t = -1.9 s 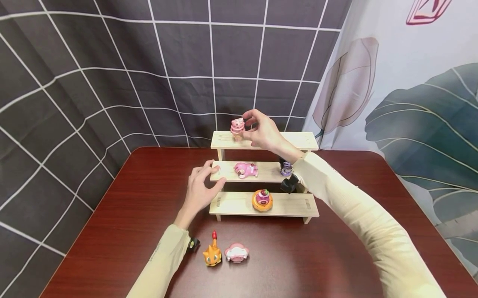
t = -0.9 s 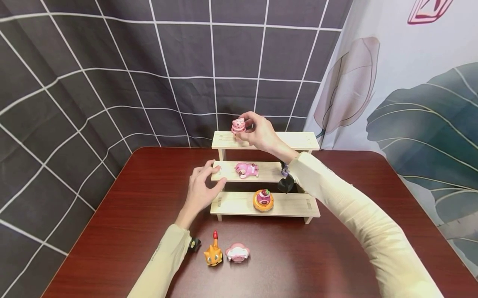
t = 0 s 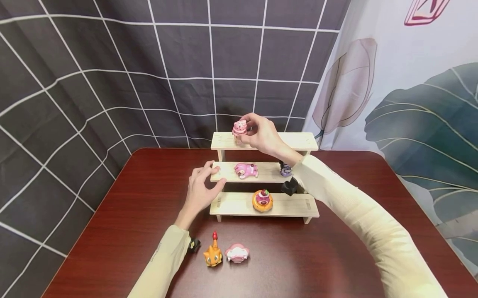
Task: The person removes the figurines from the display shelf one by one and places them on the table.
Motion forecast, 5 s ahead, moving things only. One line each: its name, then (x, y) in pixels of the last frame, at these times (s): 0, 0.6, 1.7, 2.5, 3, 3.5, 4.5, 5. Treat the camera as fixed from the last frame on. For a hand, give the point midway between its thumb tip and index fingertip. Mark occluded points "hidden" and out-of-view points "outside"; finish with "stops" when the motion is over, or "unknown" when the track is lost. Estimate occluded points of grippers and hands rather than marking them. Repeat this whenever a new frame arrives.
pink ice-cream-shaped figurine: (240, 130) (245, 135) (254, 152) (262, 167) (265, 180) (267, 191) (267, 215) (266, 225)
right hand: (243, 130) (247, 136) (256, 155) (264, 171) (268, 184) (271, 195) (270, 218) (268, 230)

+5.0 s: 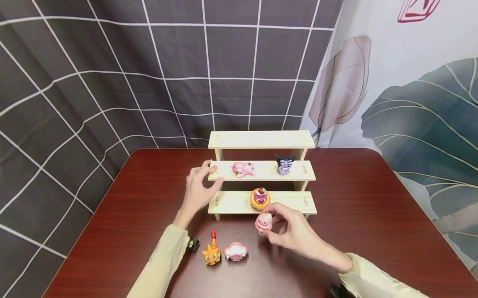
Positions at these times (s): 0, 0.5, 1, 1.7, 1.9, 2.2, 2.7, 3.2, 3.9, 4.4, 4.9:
pink ice-cream-shaped figurine: (264, 223) (261, 235) (260, 241) (258, 245) stops
right hand: (266, 227) (261, 239) (261, 246) (260, 250) (260, 250) (260, 252) (260, 254) (260, 253) (266, 249) (278, 233) (299, 197)

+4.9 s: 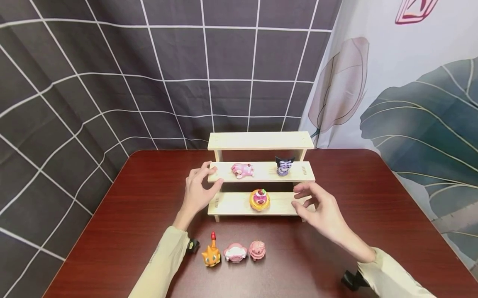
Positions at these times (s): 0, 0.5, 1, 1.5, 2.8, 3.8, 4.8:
black and purple Kuromi figurine: (284, 166) (284, 166) (284, 166) (284, 166) (284, 165) (287, 167) (289, 181)
right hand: (298, 198) (302, 181) (300, 170) (300, 164) (289, 164) (291, 167) (293, 183)

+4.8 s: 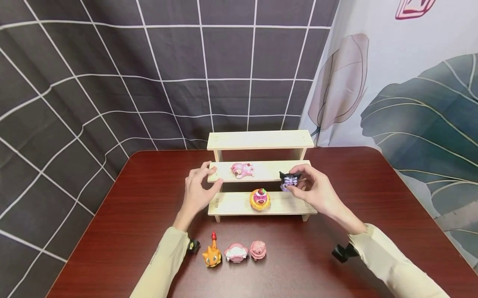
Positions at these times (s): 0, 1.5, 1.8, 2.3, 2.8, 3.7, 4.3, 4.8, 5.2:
black and purple Kuromi figurine: (289, 180) (290, 211) (290, 217) (287, 229) (285, 237) (283, 245) (281, 248) stops
right hand: (293, 183) (294, 212) (293, 219) (289, 231) (288, 239) (286, 249) stops

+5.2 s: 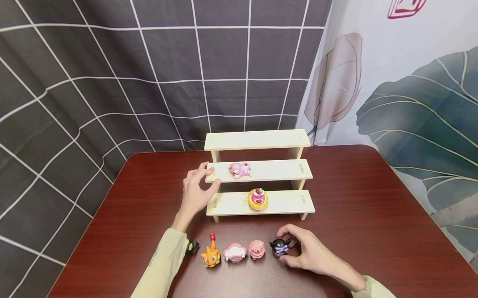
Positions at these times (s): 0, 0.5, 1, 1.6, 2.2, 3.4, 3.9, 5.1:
right hand: (283, 250) (284, 250) (289, 237) (286, 204) (276, 185) (257, 168) (250, 166) (243, 169)

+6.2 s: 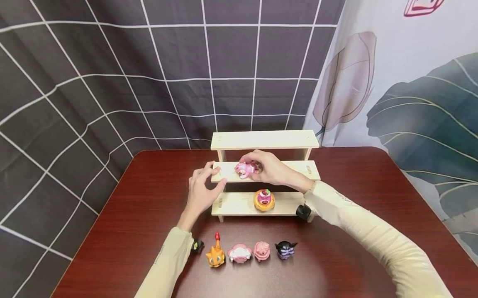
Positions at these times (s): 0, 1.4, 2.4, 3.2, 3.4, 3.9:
lying pink bear figurine: (246, 170) (256, 170) (261, 171) (270, 170) (274, 172) (287, 182)
right hand: (247, 169) (259, 170) (265, 171) (273, 171) (279, 173) (293, 182)

